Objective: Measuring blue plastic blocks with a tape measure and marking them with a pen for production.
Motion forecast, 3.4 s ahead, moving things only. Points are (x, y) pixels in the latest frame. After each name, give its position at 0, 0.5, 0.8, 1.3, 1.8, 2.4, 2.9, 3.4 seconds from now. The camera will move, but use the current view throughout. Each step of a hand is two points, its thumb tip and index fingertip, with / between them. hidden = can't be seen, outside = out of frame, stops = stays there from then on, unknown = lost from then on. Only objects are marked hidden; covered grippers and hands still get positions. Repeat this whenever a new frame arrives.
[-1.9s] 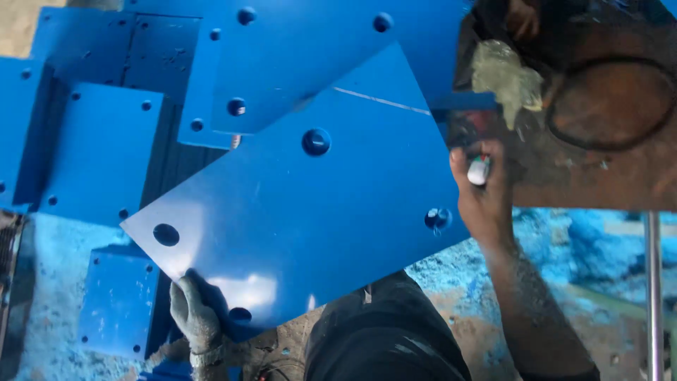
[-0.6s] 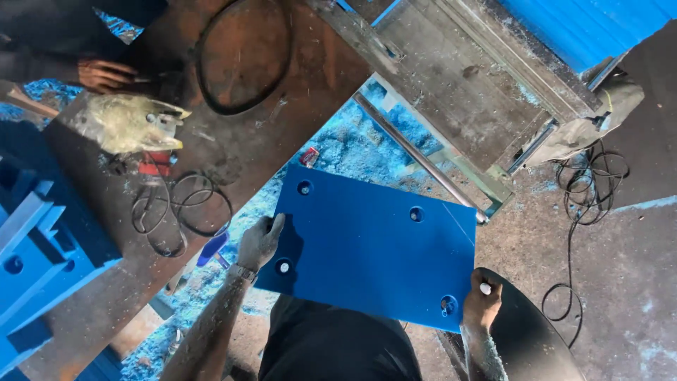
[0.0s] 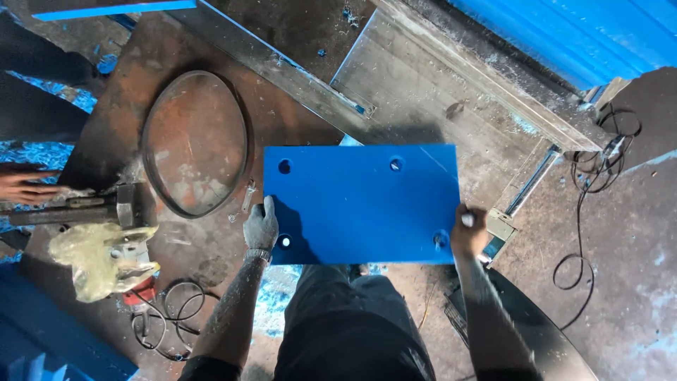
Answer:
blue plastic plate with four holes and a diagonal corner mark: (362, 204) (356, 126) (357, 109) (355, 107) (363, 124) (358, 127) (338, 119) (327, 118)
green and white marking pen: (468, 219) (457, 134) (450, 129) (453, 134) (475, 143) (475, 130) (449, 88) (434, 77)
left hand: (269, 198)/(267, 212) (291, 182)/(275, 178) (294, 168)/(274, 190) (249, 183)/(261, 184) (262, 203)/(273, 204) (270, 211)/(281, 211) (293, 213)/(305, 224) (301, 215)/(303, 228)
right hand: (461, 205)/(468, 212) (438, 132)/(454, 126) (425, 133)/(443, 117) (434, 143)/(444, 124) (449, 152)/(466, 131) (452, 148)/(465, 121) (434, 114)/(443, 88) (421, 106)/(428, 77)

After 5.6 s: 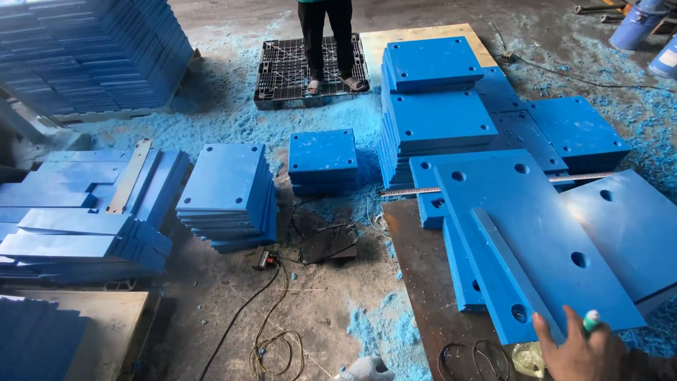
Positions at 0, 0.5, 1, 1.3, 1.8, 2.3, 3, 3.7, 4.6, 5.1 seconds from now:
long narrow blue plastic strip: (518, 273) (512, 249) outside outside outside outside outside outside outside outside
green and white marking pen: (591, 322) (575, 296) outside outside outside outside outside outside outside outside
right hand: (539, 320)/(569, 315) (526, 303)/(548, 303) outside outside outside outside outside outside outside outside

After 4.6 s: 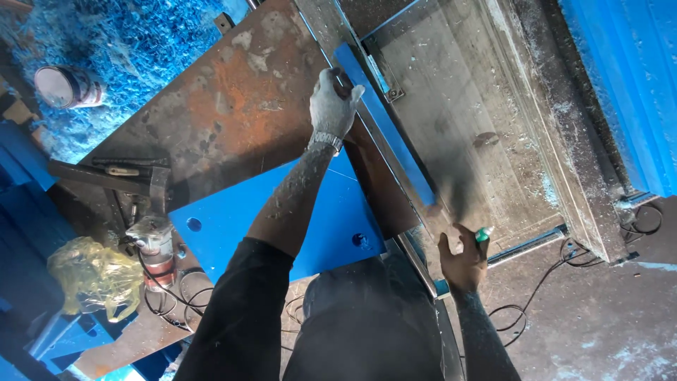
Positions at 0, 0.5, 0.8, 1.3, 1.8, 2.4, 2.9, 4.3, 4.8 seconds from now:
long narrow blue plastic strip: (385, 125) (396, 100) (397, 102) (397, 109) (396, 109) (400, 110) (401, 111) (403, 104) (391, 104)
green and white marking pen: (476, 238) (472, 242) (470, 244) (469, 226) (471, 214) (472, 215) (472, 216) (478, 215) (495, 214)
left hand: (362, 86)/(338, 76) (370, 66)/(359, 60) (364, 60)/(359, 51) (362, 60)/(357, 47) (363, 59)/(355, 49) (364, 56)/(363, 54) (370, 61)/(365, 54) (382, 88)/(370, 52) (404, 122)/(374, 62)
right hand: (444, 235)/(455, 225) (446, 238)/(454, 228) (447, 242)/(454, 231) (440, 225)/(450, 215) (440, 213)/(450, 205) (443, 214)/(450, 206) (443, 213)/(451, 207) (445, 215)/(456, 206) (471, 221)/(486, 196)

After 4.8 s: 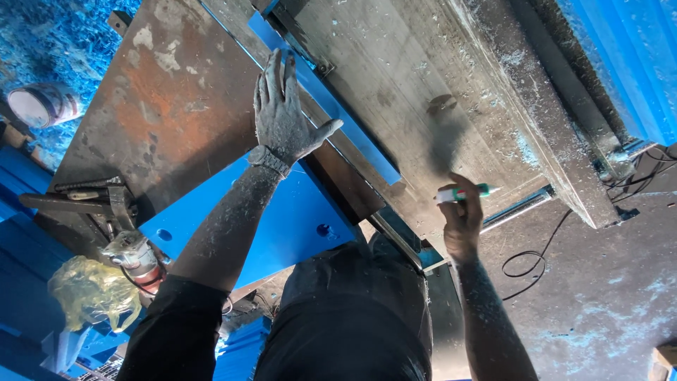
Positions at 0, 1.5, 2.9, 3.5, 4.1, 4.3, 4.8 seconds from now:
green and white marking pen: (465, 193) (325, 82) (378, 109) (344, 70) (298, 13) (308, 9) outside
left hand: (346, 115)/(291, 56) (333, 125)/(287, 62) (336, 133)/(291, 67) (344, 135)/(298, 69) (343, 123)/(296, 63) stops
right hand: (443, 204)/(453, 175) (317, 84)/(319, 75) (359, 105)/(360, 94) (335, 70)/(337, 60) (287, 15)/(289, 1) (300, 16)/(298, 3) outside

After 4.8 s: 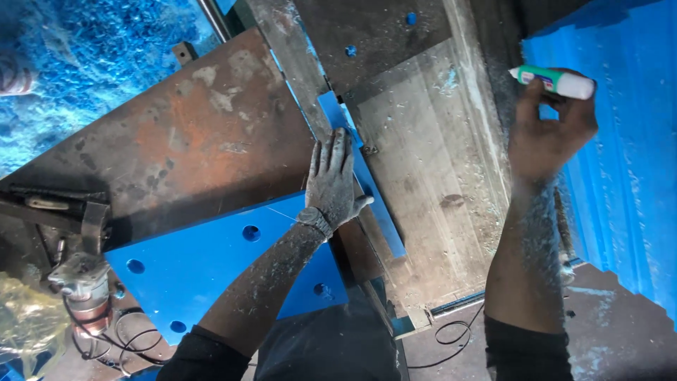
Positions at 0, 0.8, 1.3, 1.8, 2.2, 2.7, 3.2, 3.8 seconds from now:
long narrow blue plastic strip: (363, 175) (360, 163) (362, 168) (366, 163) (366, 159) (363, 158) (372, 143) (378, 134)
green and white marking pen: (552, 81) (531, 11) (471, 102) (394, 159) (393, 159) (392, 163) (420, 188) (441, 219)
left hand: (373, 197)/(349, 142) (373, 184)/(344, 132) (374, 191)/(347, 134) (379, 190)/(353, 132) (382, 184)/(354, 128) (377, 186)/(351, 126) (388, 174)/(361, 109) (395, 156)/(367, 90)
right hand: (532, 81)/(547, 77) (513, 13)/(534, 5) (451, 104)/(464, 88) (385, 157)/(391, 150) (381, 155)/(387, 148) (382, 159)/(384, 156) (412, 185)/(417, 178) (431, 219)/(441, 211)

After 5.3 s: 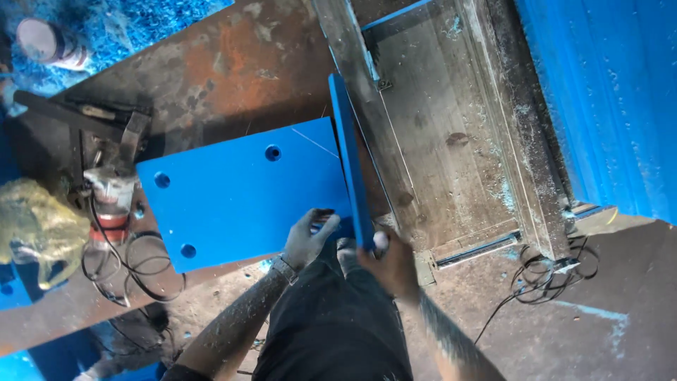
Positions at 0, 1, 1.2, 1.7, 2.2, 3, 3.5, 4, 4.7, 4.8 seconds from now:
blue plastic plate with four holes and a diagonal corner mark: (249, 194) (249, 194) (249, 194) (219, 183) (209, 188) (254, 156) (246, 140) (247, 137) (254, 136) (254, 134)
long narrow blue plastic strip: (350, 164) (99, 317) (91, 310) outside (83, 214) stops
green and white marking pen: (380, 241) (363, 221) (358, 215) (328, 198) (323, 206) (333, 219) (320, 216) (319, 214) (327, 209) (327, 211)
left hand: (336, 217)/(333, 213) (189, 288)/(187, 296) (176, 281)/(170, 287) (139, 260)/(124, 260) (171, 243)/(154, 243) (181, 179)/(166, 173) (176, 152)/(152, 145) (178, 151)/(154, 154) (181, 153)/(164, 157) (181, 151)/(163, 155)
right hand: (356, 250)/(374, 236) (346, 230)/(361, 223) (342, 222)/(354, 221) (311, 192)/(333, 191) (304, 201)/(331, 207) (317, 209)/(336, 225) (299, 210)/(318, 227) (303, 209)/(323, 226) (317, 198)/(332, 216) (314, 201)/(333, 215)

